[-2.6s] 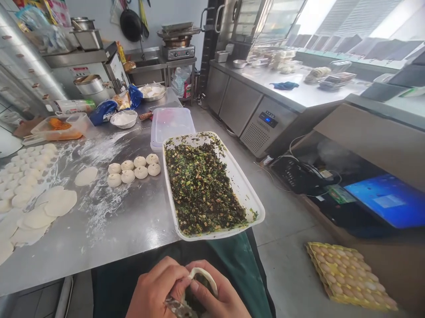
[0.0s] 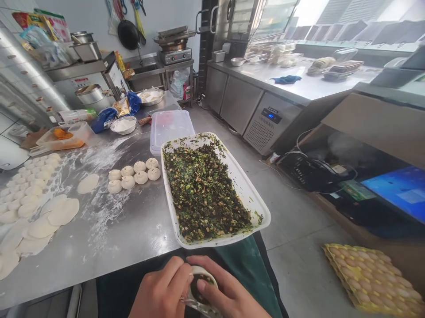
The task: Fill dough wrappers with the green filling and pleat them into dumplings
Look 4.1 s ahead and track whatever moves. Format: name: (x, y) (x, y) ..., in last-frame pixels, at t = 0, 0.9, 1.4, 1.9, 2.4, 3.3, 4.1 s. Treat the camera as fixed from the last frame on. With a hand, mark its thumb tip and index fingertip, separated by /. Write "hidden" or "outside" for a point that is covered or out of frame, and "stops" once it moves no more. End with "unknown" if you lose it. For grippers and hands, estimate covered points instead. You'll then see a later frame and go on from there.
flat metal filling spatula: (201, 308) outside (205, 314) (206, 310) (199, 310) (198, 316) hidden
left hand: (190, 281)/(196, 273) (192, 289)/(199, 284) (184, 283)/(197, 277) (194, 287)/(201, 273) (187, 281)/(196, 271) (190, 289)/(199, 275) (191, 302)/(195, 279)
right hand: (199, 282)/(186, 261) (195, 290)/(189, 285) (197, 276)/(188, 270) unknown

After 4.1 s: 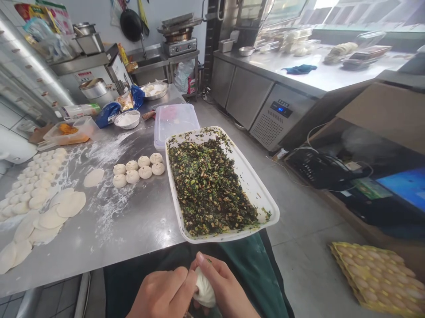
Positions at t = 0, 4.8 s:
white dough dumpling with green filling: (204, 289) (155, 179)
left hand: (197, 296)/(200, 273) (128, 267)/(144, 249)

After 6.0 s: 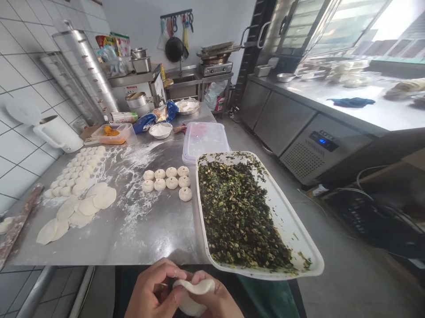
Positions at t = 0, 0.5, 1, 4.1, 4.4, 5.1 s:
round white dough wrapper: (193, 295) (191, 293) (195, 298) hidden hidden outside
flat metal filling spatula: (161, 290) (157, 277) (162, 286) (245, 223) (250, 232) (265, 256)
left hand: (186, 284)/(187, 284) (178, 277)/(174, 282) (182, 283)/(175, 295) (222, 222)/(235, 222) (252, 229)/(259, 236) (267, 255)/(269, 261)
right hand: (191, 289)/(193, 283) (192, 281)/(182, 281) (194, 288)/(185, 287) unknown

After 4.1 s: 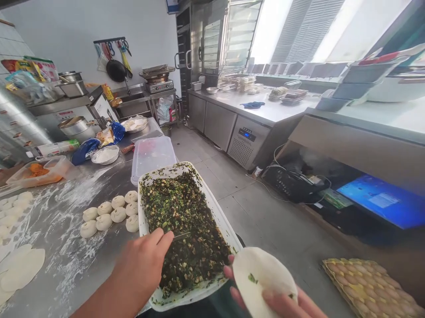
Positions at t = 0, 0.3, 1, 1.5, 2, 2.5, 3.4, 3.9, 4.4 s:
round white dough wrapper: hidden hidden (309, 268) (281, 244) (224, 239) (237, 246) (282, 251) (227, 238) (220, 242)
flat metal filling spatula: (178, 237) (183, 244) (196, 265) (192, 252) hidden hidden (192, 271) (205, 226) (207, 235)
left hand: (154, 246)/(171, 239) (184, 241)/(194, 244) (197, 263)/(201, 268) (189, 251)/(190, 247) unknown

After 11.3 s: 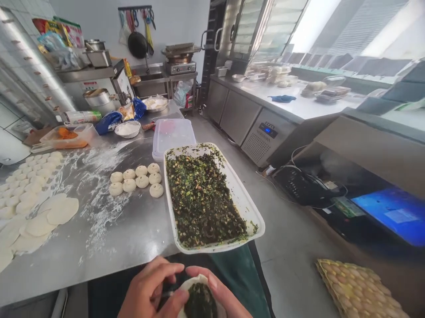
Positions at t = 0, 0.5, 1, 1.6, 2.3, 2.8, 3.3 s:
round white dough wrapper: (201, 299) (197, 295) (197, 292) (196, 297) (198, 294) (198, 294) (202, 289)
flat metal filling spatula: (167, 296) (174, 309) (188, 314) outside (191, 316) (198, 317) (197, 312)
left hand: (185, 287)/(184, 283) (181, 281)/(189, 277) (183, 283)/(192, 280) (187, 294)/(193, 285) (184, 288)/(192, 287) (190, 295)/(195, 289) (184, 282)/(191, 281)

